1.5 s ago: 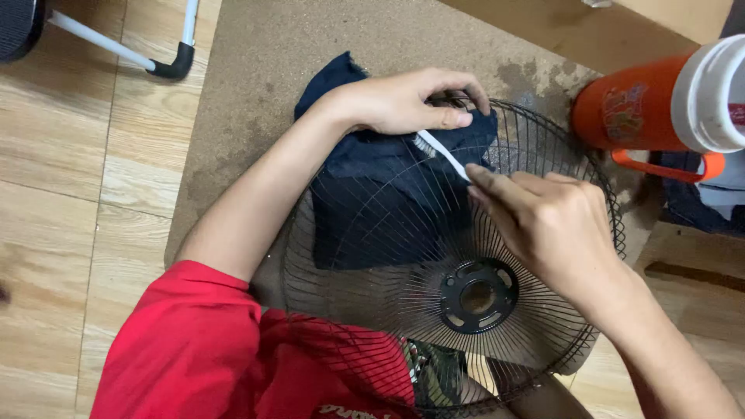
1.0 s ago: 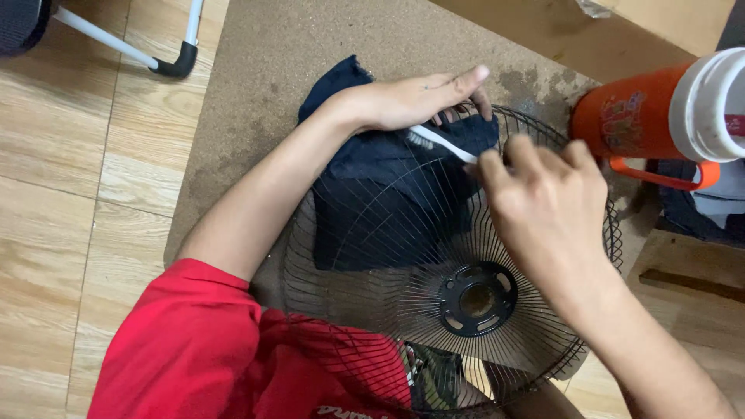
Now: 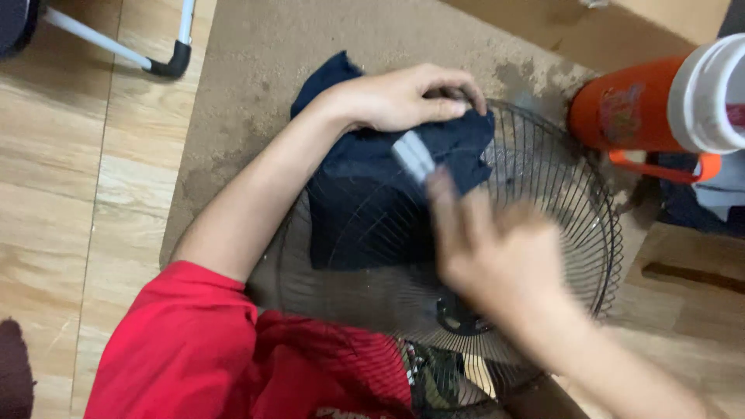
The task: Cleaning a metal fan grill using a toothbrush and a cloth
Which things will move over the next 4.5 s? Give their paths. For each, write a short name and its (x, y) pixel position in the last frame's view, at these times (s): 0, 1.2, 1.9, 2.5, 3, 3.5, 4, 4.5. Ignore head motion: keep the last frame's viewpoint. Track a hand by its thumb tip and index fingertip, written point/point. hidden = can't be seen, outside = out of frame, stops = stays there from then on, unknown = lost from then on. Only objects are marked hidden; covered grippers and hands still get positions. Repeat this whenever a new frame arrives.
white toothbrush: (424, 170) (356, 221) (413, 162) (359, 226) (400, 176) (404, 188) (421, 157) (383, 198)
left hand: (464, 111)/(483, 114) (463, 107)/(483, 110) (467, 69)/(483, 81) (422, 317)/(432, 305) (400, 397)/(414, 369) (392, 403)/(414, 362) (396, 401)/(413, 359) (396, 394)/(414, 358)
right hand: (464, 208)/(439, 167) (398, 244)/(369, 222) (454, 201)/(420, 168) (419, 238)/(388, 205) (441, 205)/(409, 170) (449, 221)/(421, 186) (461, 202)/(426, 163) (442, 217)/(410, 182)

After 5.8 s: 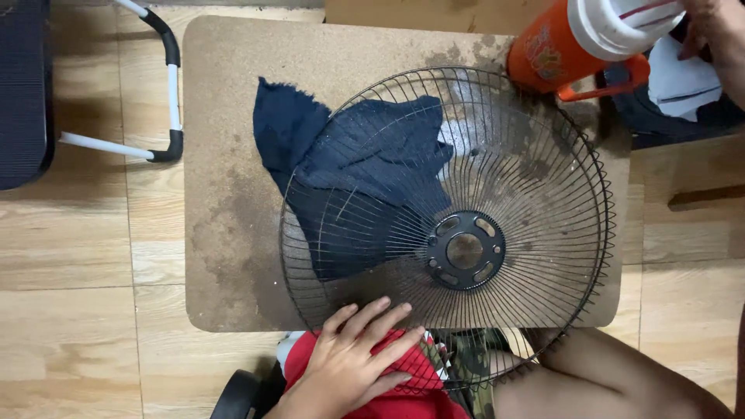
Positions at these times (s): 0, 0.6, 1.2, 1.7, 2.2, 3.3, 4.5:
white toothbrush: (654, 21) (668, 10) (554, 64) (430, 122) (412, 137) (391, 147) (372, 213)
right hand: outside/(667, 23) (621, 316)/(567, 324) (691, 4)/(687, 10) (448, 177)/(444, 166) (430, 188)/(420, 176) (391, 202)/(392, 201) (366, 269)/(372, 269)

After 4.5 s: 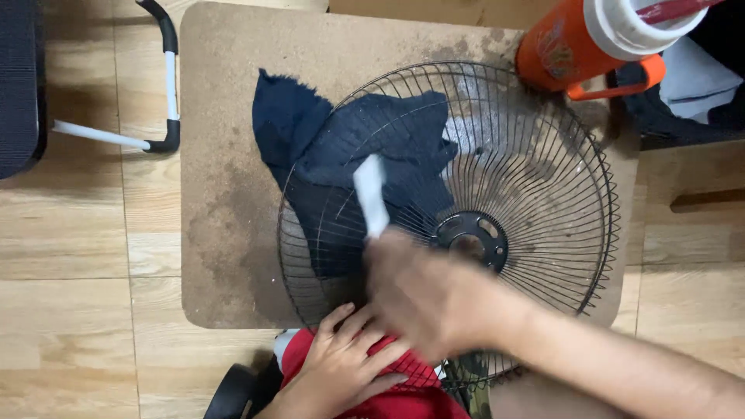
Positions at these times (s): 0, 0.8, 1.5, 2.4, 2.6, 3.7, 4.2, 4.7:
white toothbrush: (375, 212) (373, 151) (373, 150) (347, 199) (387, 132) (392, 108) (319, 236) (381, 139)
left hand: (407, 373)/(410, 339) (409, 369)/(417, 331) (407, 373)/(417, 332) (405, 372)/(415, 332) (404, 371)/(416, 331) (403, 366)/(414, 330) (398, 368)/(393, 341) (400, 369)/(410, 333)
right hand: (367, 269)/(374, 270) (405, 207)/(415, 210) (379, 184)/(405, 187) (339, 247)/(382, 262) (387, 185)/(391, 188) (397, 160)/(392, 156) (329, 326)/(330, 307) (383, 200)/(387, 199)

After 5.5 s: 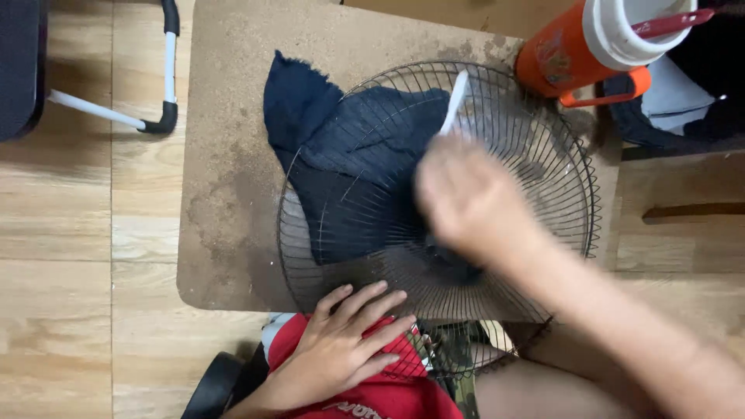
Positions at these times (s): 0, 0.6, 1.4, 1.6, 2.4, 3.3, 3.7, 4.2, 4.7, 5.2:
white toothbrush: (452, 114) (420, 144) (389, 202) (440, 114) (378, 175) (436, 138) (417, 166) (382, 176) (370, 176) (366, 174)
left hand: (396, 356)/(412, 319) (392, 358)/(406, 321) (390, 360)/(386, 338) (393, 357)/(407, 320) (391, 357)/(403, 317) (388, 359)/(405, 321) (390, 358)/(403, 319) (391, 356)/(402, 320) (388, 357)/(404, 317) (391, 352)/(405, 313)
right hand: (432, 177)/(424, 161) (398, 203)/(407, 173) (355, 288)/(360, 268) (409, 163)/(410, 151) (348, 224)/(347, 222) (385, 187)/(378, 177) (364, 220)/(354, 182) (340, 231)/(338, 221) (327, 227)/(346, 233) (319, 223)/(339, 236)

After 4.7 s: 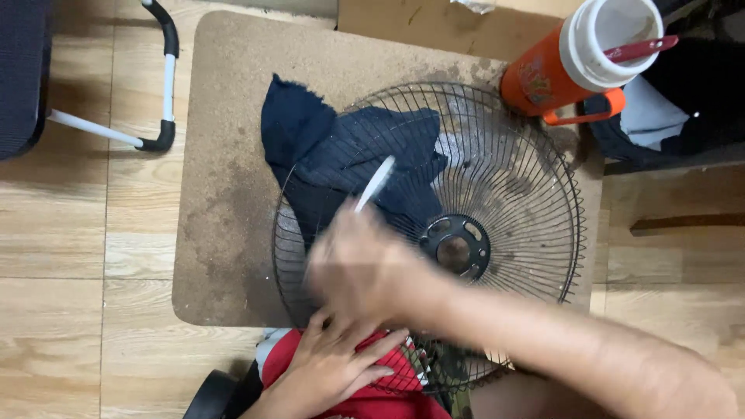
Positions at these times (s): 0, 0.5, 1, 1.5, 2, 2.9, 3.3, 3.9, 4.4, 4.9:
white toothbrush: (368, 194) (364, 193) (356, 208) (411, 131) (337, 188) (313, 204) (347, 136) (343, 129) (309, 178) (329, 142)
right hand: (328, 243)/(346, 248) (320, 239)/(339, 252) (298, 261)/(303, 256) (375, 155)/(367, 151) (309, 235)/(298, 224) (266, 269)/(277, 248) (316, 183)/(314, 173) (308, 173)/(310, 166) (268, 224)/(277, 215) (273, 178)/(289, 183)

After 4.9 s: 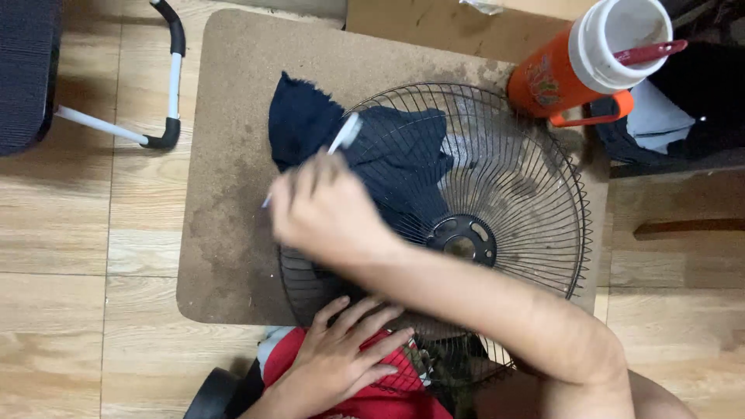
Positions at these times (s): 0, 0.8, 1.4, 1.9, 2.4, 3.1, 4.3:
white toothbrush: (336, 143) (363, 108) (329, 152) (308, 178) (294, 199) (316, 211) (402, 192)
left hand: (397, 370)/(408, 331) (397, 370)/(411, 333) (398, 366)/(410, 330) (393, 368)/(401, 332) (389, 354)/(384, 299) (385, 365)/(385, 346) (390, 369)/(400, 334)
right hand: (281, 179)/(296, 184) (324, 153)/(326, 147) (293, 196)/(284, 182) (273, 237)/(277, 224) (257, 270)/(261, 252) (280, 267)/(280, 258) (371, 262)/(373, 243)

